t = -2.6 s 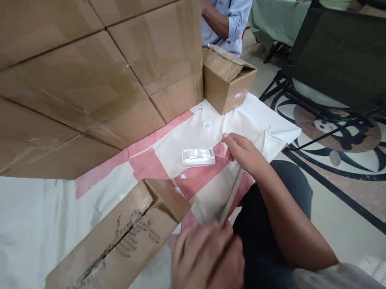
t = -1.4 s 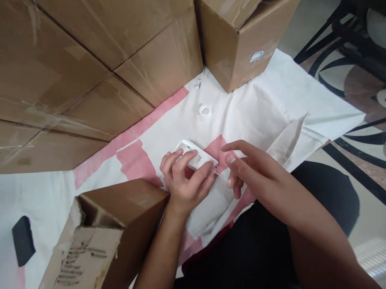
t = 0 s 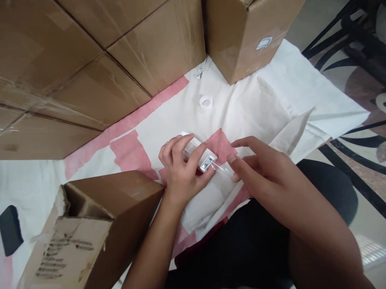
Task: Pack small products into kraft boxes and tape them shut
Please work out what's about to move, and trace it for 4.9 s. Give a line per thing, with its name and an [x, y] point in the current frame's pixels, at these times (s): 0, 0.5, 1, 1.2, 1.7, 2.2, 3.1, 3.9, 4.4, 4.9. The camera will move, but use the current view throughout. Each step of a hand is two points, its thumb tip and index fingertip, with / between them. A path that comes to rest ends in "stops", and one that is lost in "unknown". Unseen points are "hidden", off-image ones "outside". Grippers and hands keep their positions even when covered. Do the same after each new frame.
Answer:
clear tape strip: [223, 169] [220, 174] [222, 175] [222, 175] [212, 169] [212, 165] [216, 170] stops
left hand: [212, 161]/[206, 145] [213, 160]/[202, 139] [216, 161]/[192, 132] [218, 162]/[190, 130] [219, 164]/[191, 131] [219, 163]/[193, 132] [218, 163]/[198, 131] [211, 160]/[202, 135] [209, 163]/[202, 160] [206, 165]/[202, 167]
right hand: [228, 157]/[228, 152] [222, 157]/[222, 156] [227, 159]/[229, 170] [221, 167]/[235, 184] [214, 174]/[224, 187] [215, 170]/[214, 174] [217, 171]/[226, 186] [218, 171]/[232, 187] [219, 172]/[232, 187] [220, 173]/[234, 188]

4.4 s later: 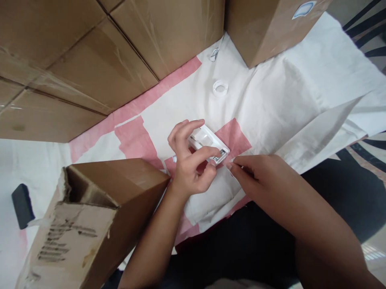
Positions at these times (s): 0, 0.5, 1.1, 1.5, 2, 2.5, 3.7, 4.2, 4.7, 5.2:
clear tape strip: [227, 163] [228, 164] [227, 164] [227, 164] [227, 162] [227, 165] [225, 170] [220, 177] [212, 187] [201, 202]
left hand: [222, 156]/[213, 152] [218, 157]/[213, 159] [219, 159]/[215, 160] [215, 162]/[204, 136] [227, 155]/[192, 114] [222, 160]/[196, 115] [232, 168]/[214, 116] [233, 168]/[208, 115] [197, 161]/[192, 121] [216, 249]/[214, 178]
right hand: [232, 166]/[246, 184] [233, 167]/[247, 185] [234, 168]/[248, 186] [232, 168]/[246, 185] [230, 167]/[242, 183] [230, 168]/[236, 183] [229, 171]/[233, 186] [229, 176]/[231, 187] [213, 197]/[229, 217] [210, 203]/[210, 213]

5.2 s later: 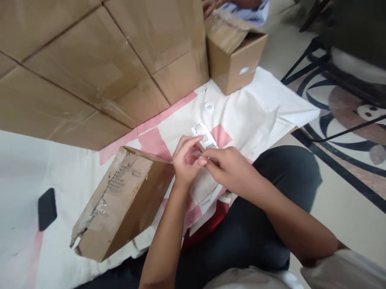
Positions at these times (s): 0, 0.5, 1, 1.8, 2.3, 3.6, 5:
kraft box with torn printed top: [122, 202] [122, 202] [122, 202] [141, 203] [143, 199] [147, 187] [80, 198]
clear tape strip: [200, 156] [149, 252] [109, 182] [135, 191] [133, 182] [135, 173] hidden
left hand: [206, 164]/[205, 141] [131, 282]/[135, 271] [92, 213]/[106, 207] [131, 213]/[135, 188] [133, 197]/[132, 172] [132, 168]/[138, 159] [42, 240]/[19, 221]
right hand: [205, 161]/[206, 170] [157, 221]/[156, 204] [177, 157]/[171, 140] [153, 200]/[143, 196] [152, 198]/[146, 193] [155, 193]/[147, 193] [182, 158]/[176, 154]

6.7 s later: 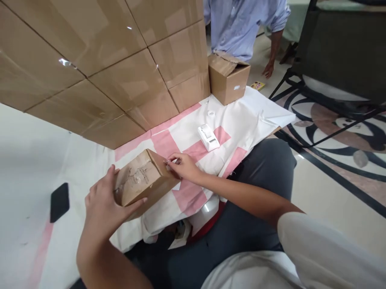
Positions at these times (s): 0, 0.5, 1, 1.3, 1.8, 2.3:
left hand: [145, 195]/[114, 163] [143, 194]/[115, 166] [143, 195]/[116, 166] [142, 194]/[116, 167] [138, 189]/[118, 167] [138, 189]/[119, 168]
right hand: [166, 163]/[166, 164] [172, 166]/[166, 168] [169, 166]/[163, 166] [168, 166]/[161, 164] [171, 171]/[160, 162] [169, 171]/[163, 176]

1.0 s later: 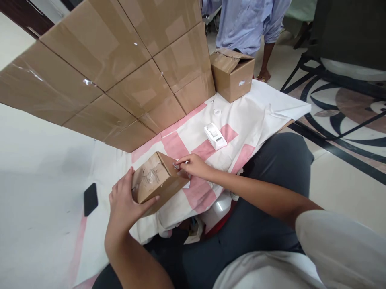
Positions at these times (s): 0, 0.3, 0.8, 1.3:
right hand: [178, 166]/[173, 166] [177, 166]/[171, 164] [180, 170]/[170, 163] [178, 171]/[173, 175]

